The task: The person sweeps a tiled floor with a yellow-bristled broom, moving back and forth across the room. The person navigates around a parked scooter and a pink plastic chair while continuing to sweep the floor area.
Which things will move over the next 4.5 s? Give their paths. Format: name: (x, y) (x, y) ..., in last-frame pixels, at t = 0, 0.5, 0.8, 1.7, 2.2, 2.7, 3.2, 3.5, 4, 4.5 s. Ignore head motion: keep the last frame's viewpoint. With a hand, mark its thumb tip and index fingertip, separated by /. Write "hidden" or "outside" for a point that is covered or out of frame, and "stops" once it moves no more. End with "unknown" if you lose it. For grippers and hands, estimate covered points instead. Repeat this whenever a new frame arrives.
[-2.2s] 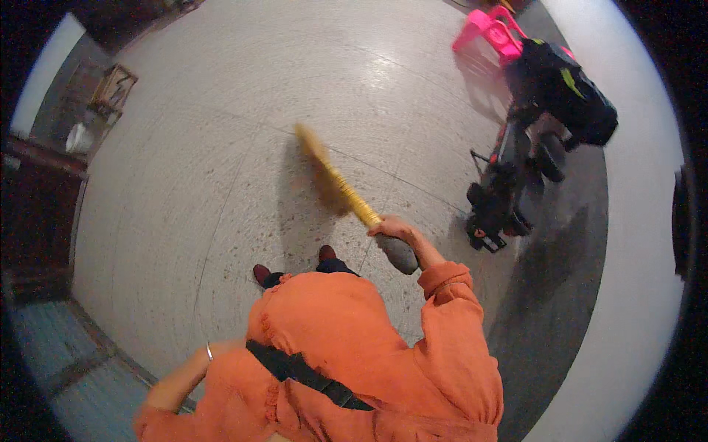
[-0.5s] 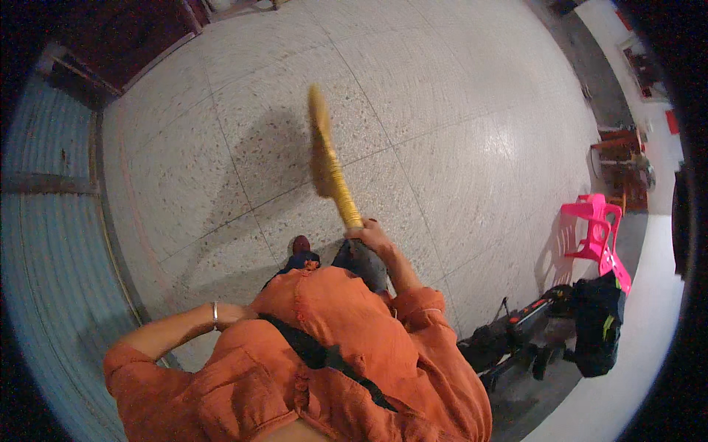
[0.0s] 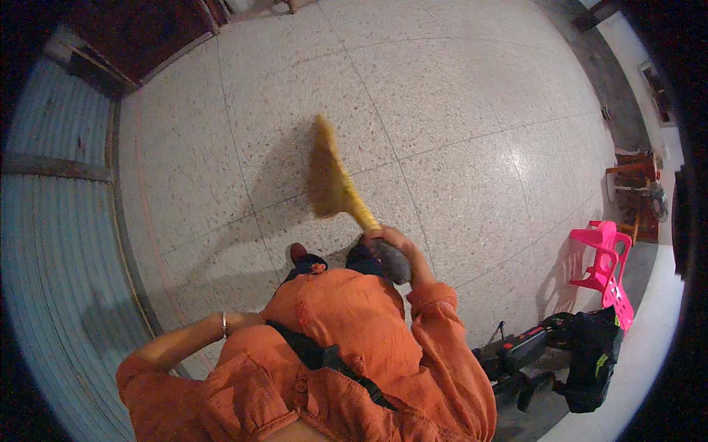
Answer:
yellow straw broom: (351, 193) (406, 182) (326, 193) (419, 193) (315, 209) (421, 203) (402, 168) (326, 147) (311, 114) (414, 101)
left hand: (259, 344)/(260, 341) (261, 345)/(265, 341) (258, 345)/(266, 339) (251, 345)/(257, 340) (250, 343)/(254, 338) (259, 339)/(261, 333) (276, 329)/(276, 322) (268, 302)/(266, 297) (230, 233)/(233, 232) (245, 197)/(252, 195)
right hand: (370, 234)/(369, 234) (400, 225)/(403, 220) (346, 240)/(346, 234) (408, 238)/(413, 232) (341, 253)/(341, 246) (420, 243)/(421, 240) (404, 213)/(404, 207) (341, 189)/(340, 182) (330, 144)/(330, 146) (406, 133)/(409, 133)

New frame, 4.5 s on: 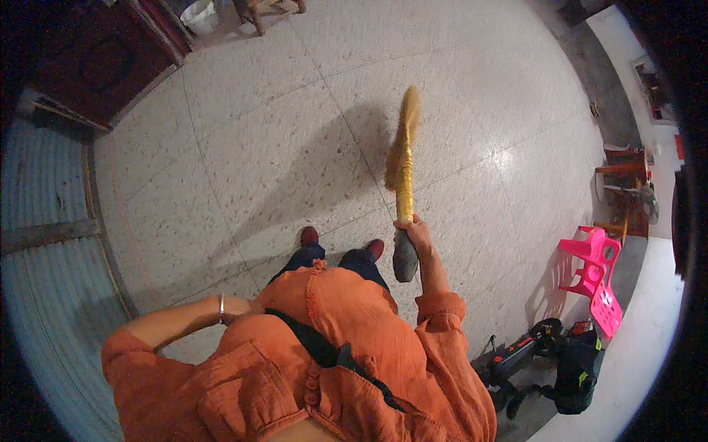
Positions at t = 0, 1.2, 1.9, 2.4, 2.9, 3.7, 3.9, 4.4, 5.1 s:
yellow straw broom: (405, 181) (461, 199) (405, 234) (470, 217) (396, 230) (436, 210) (397, 220) (439, 216) (341, 198)
left hand: (250, 334)/(255, 325) (287, 324)/(291, 321) (296, 320)/(288, 316) (298, 326)/(297, 326) (290, 322)/(286, 320) (296, 326)/(296, 324) (296, 323)/(294, 319) (291, 321)/(294, 316) (263, 319)/(270, 316)
right hand: (397, 224)/(399, 218) (447, 238)/(449, 232) (423, 286)/(420, 271) (453, 258)/(459, 248) (411, 279)/(408, 262) (430, 262)/(433, 248) (409, 275)/(408, 258) (433, 258)/(435, 250) (355, 241)/(354, 235)

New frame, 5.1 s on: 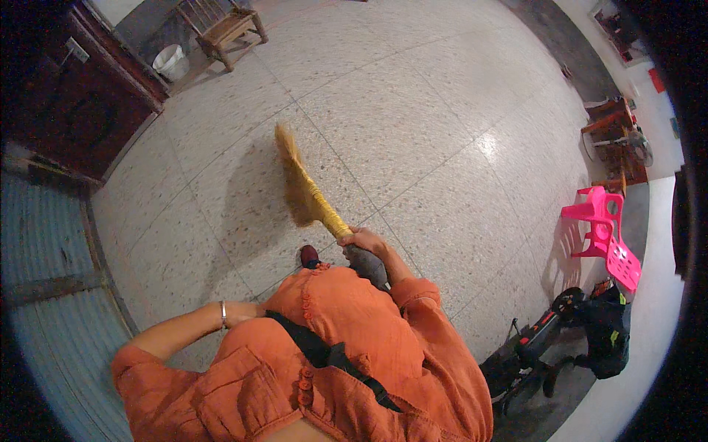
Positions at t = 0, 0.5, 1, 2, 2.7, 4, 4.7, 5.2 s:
yellow straw broom: (321, 204) (387, 188) (360, 220) (392, 217) (452, 217) (474, 305) (454, 191) (468, 226)
left hand: (262, 330)/(270, 327) (255, 336)/(256, 331) (260, 329)/(258, 323) (269, 322)/(264, 320) (267, 325)/(261, 322) (326, 248)/(318, 240) (320, 127)/(320, 128) (350, 102)/(353, 102)
right hand: (341, 243)/(340, 238) (385, 228)/(389, 221) (378, 269)/(377, 258) (401, 267)/(401, 253) (441, 259)/(446, 250) (432, 323)/(433, 325) (439, 187)/(433, 190) (443, 225)/(440, 231)

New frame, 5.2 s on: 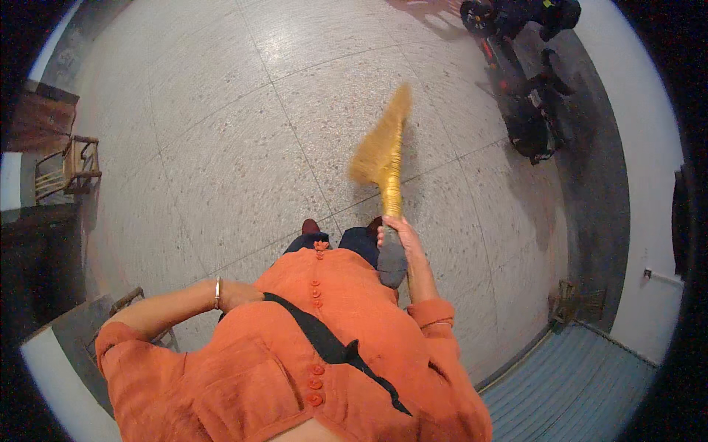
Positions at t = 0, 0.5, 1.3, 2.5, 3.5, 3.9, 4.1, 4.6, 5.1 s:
yellow straw broom: (391, 182) (387, 195) (388, 149) (389, 144) (395, 149) (336, 127) (380, 132) (458, 185) (363, 136)
left hand: (250, 325)/(246, 314) (239, 322)/(238, 311) (252, 313)/(249, 304) (275, 261)/(278, 258) (250, 251)/(247, 243) (250, 246)/(248, 237) (255, 244)/(253, 235) (260, 252)/(260, 248) (254, 248)/(259, 248)
right hand: (384, 218)/(387, 217) (371, 226)/(378, 224) (392, 231)/(398, 216) (383, 183)/(390, 173) (380, 184)/(387, 178) (353, 176)/(354, 161) (384, 184)/(390, 171) (435, 202)/(440, 206) (366, 181)/(374, 167)

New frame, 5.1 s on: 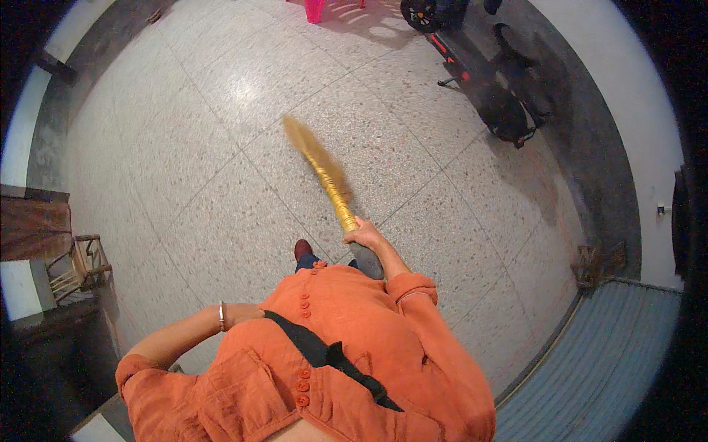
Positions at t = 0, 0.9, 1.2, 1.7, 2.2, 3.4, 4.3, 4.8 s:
yellow straw broom: (333, 196) (463, 211) (415, 195) (338, 192) (456, 217) (450, 176) (354, 127) (421, 113)
left hand: (261, 335)/(265, 331) (272, 337)/(270, 333) (271, 345)/(269, 341) (274, 333)/(270, 329) (275, 329)/(271, 323) (323, 314)/(320, 310) (276, 260)/(278, 263) (294, 243)/(294, 245)
right hand: (347, 240)/(353, 222) (441, 232)/(448, 232) (397, 227)/(408, 219) (362, 242)/(369, 218) (434, 245)/(442, 241) (446, 219)/(454, 208) (363, 165)/(373, 151) (417, 147)/(425, 141)

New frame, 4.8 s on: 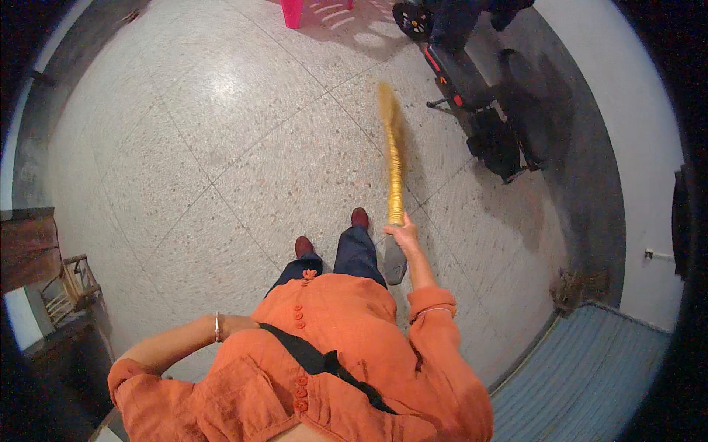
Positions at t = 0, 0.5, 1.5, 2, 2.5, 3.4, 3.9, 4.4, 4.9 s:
yellow straw broom: (395, 182) (422, 169) (432, 129) (325, 150) (388, 132) (275, 184) (371, 157) (271, 194) (320, 124)
left hand: (255, 348)/(256, 345) (298, 336)/(293, 335) (322, 341)/(315, 342) (327, 343)/(320, 344) (323, 343)/(316, 343) (312, 354)/(306, 353) (312, 355)/(306, 354) (292, 372)/(287, 371) (290, 342)/(286, 343)
right hand: (385, 227)/(396, 214) (406, 194)/(411, 191) (417, 154)/(424, 153) (344, 185)/(342, 171) (391, 169)/(394, 160) (310, 215)/(304, 206) (364, 185)/(367, 185) (282, 219)/(287, 219) (329, 155)/(331, 153)

